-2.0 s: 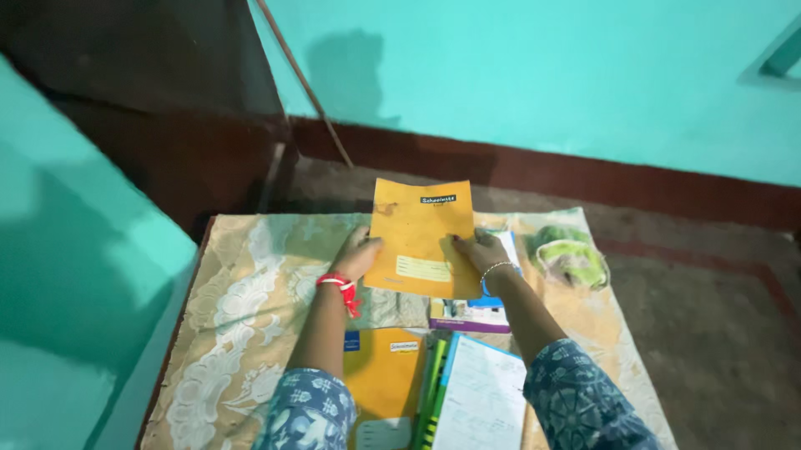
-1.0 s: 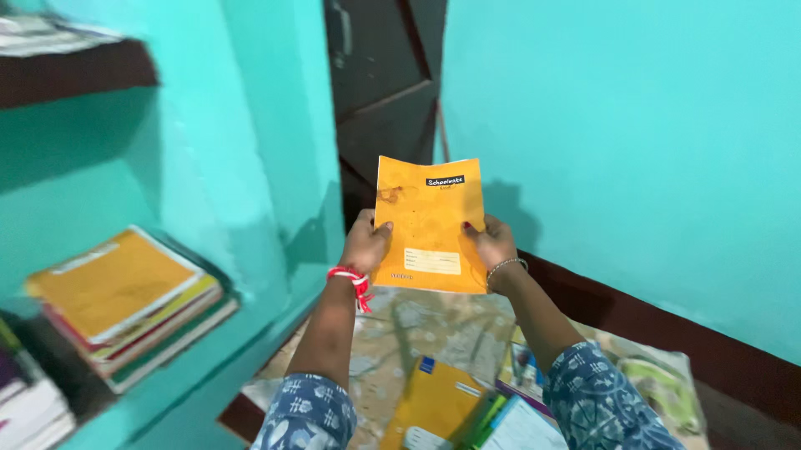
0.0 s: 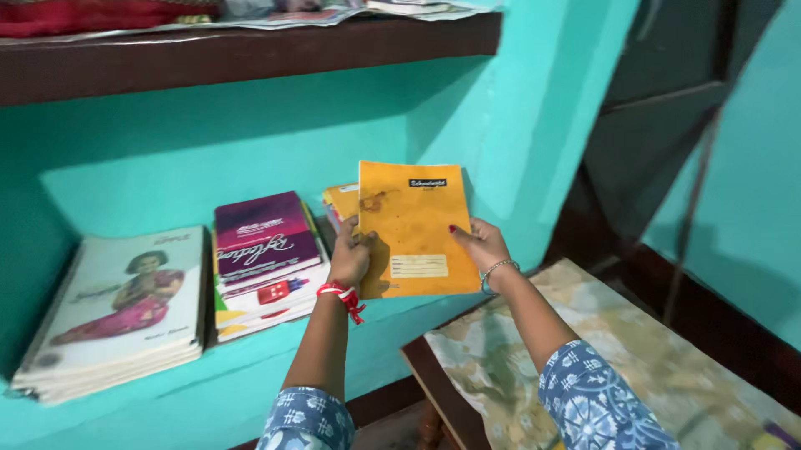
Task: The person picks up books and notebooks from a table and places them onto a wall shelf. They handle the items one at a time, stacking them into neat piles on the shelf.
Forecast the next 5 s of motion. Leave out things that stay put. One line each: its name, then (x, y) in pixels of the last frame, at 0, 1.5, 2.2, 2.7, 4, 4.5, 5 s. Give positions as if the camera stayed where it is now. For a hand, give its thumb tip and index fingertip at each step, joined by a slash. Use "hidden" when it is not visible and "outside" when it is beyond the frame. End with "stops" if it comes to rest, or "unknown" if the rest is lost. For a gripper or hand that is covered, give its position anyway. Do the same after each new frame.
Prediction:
stained orange notebook with black logo: (416, 230) (373, 213) (375, 208) (381, 220) (381, 220) hidden hidden
left hand: (373, 234)/(365, 219) (360, 230)/(342, 218) (383, 228)/(365, 222) (361, 210)/(344, 186) (680, 276)/(652, 217) outside outside
right hand: (451, 227)/(446, 224) (400, 223)/(408, 209) (398, 224)/(406, 219) (408, 205)/(420, 185) outside outside outside

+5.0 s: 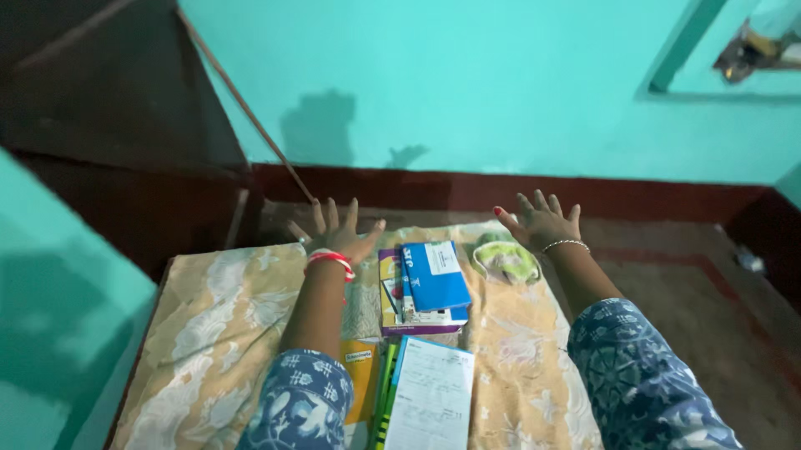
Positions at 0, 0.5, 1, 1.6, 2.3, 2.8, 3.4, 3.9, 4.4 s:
purple graph exercise book: (400, 295) (400, 295) (407, 290) (408, 288) (386, 271) (372, 254) (414, 257) (417, 192) (316, 186)
left hand: (383, 226)/(351, 199) (386, 283)/(373, 276) (391, 290)/(388, 291) (405, 284)/(396, 279) (367, 269)/(368, 255) (341, 259)/(341, 250) (378, 249)/(369, 248) (372, 184)/(354, 187) (250, 175)/(220, 182)
right hand: (498, 215)/(521, 194) (435, 267)/(459, 246) (399, 284)/(438, 249) (410, 292)/(438, 247) (417, 293)/(440, 246) (429, 249)/(431, 265) (436, 252)/(443, 260) (442, 183)/(445, 194) (352, 165)/(363, 179)

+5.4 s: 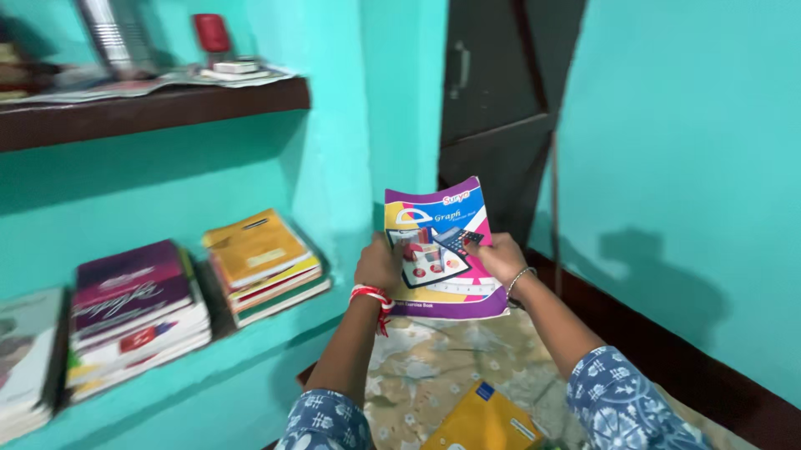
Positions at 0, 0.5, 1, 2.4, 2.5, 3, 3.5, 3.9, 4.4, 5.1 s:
purple graph exercise book: (442, 250) (339, 269) (245, 286) (150, 286) (150, 286) (149, 283) stops
left hand: (403, 243)/(384, 246) (293, 272)/(276, 277) (183, 288)/(173, 303) (111, 302)/(90, 293) (109, 297)/(91, 288) (100, 292)/(97, 287) (125, 291)/(99, 286) (119, 308)/(107, 282) (136, 271)/(119, 247) (266, 214)/(248, 184)
right hand: (467, 244)/(466, 251) (359, 260)/(362, 265) (256, 272)/(262, 281) (176, 286)/(189, 267) (176, 285)/(191, 266) (179, 279)/(186, 261) (166, 283)/(173, 279) (160, 304)/(165, 273) (243, 254)/(253, 223) (399, 199)/(420, 174)

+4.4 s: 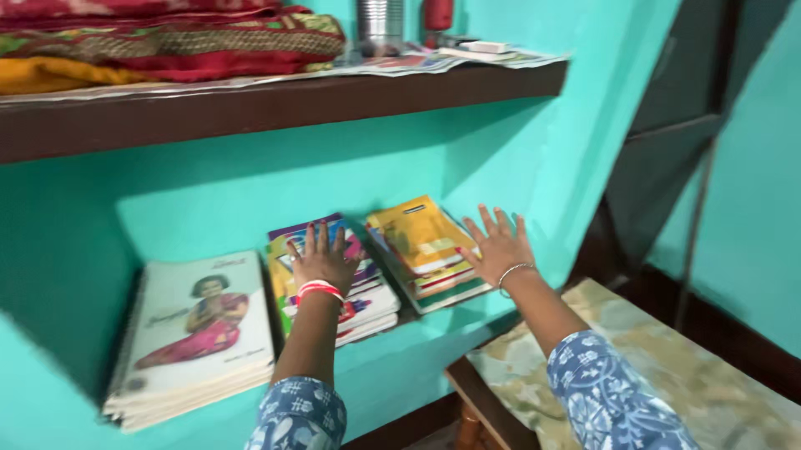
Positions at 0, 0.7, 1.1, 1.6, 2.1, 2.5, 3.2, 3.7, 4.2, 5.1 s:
yellow notebook with blue corner label: outside outside outside outside outside outside outside outside (761, 431) outside
left hand: (362, 253)/(341, 225) (516, 213)/(491, 177) (650, 235)/(623, 194) (799, 278)/(771, 237) outside outside outside outside (720, 389)/(703, 377) (730, 439)/(714, 435)
right hand: (461, 250)/(467, 217) (676, 215)/(695, 189) outside outside outside outside outside outside outside outside

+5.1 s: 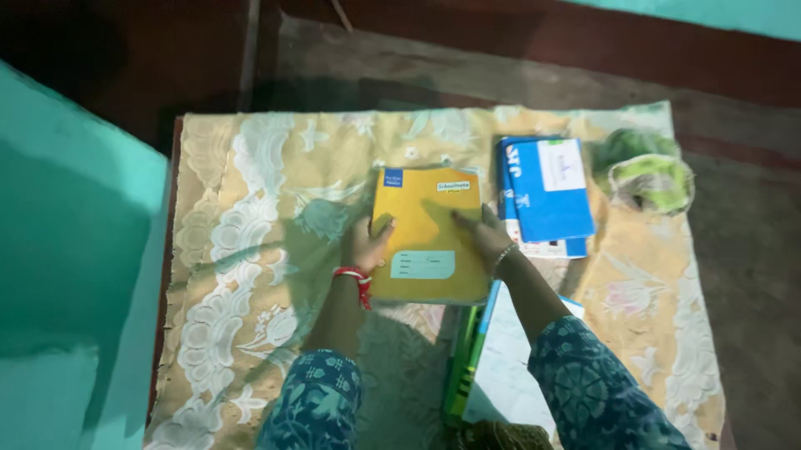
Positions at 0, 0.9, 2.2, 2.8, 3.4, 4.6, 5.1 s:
yellow notebook with blue corner label: (429, 235) (588, 236) hidden hidden hidden outside outside
left hand: (393, 220)/(384, 217) (405, 107)/(356, 109) unknown
right hand: (457, 215)/(460, 210) (602, 96)/(587, 92) unknown

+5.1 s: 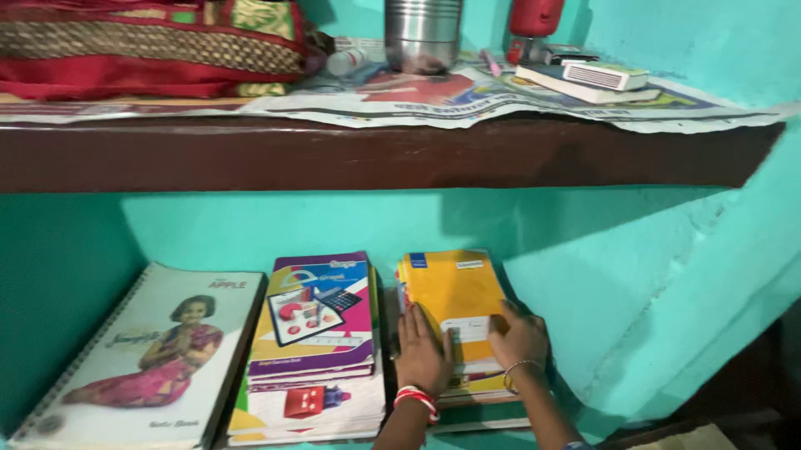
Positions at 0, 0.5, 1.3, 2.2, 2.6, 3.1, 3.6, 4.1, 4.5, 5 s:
left hand: (448, 331)/(410, 303) (458, 334)/(441, 321) (430, 358)/(415, 308) (319, 368)/(290, 303) (381, 350)/(346, 266) outside/(619, 319) outside outside outside outside
right hand: (492, 320)/(501, 300) (494, 316)/(499, 318) (495, 349)/(508, 304) (479, 370)/(519, 301) (579, 379)/(629, 294) outside unknown

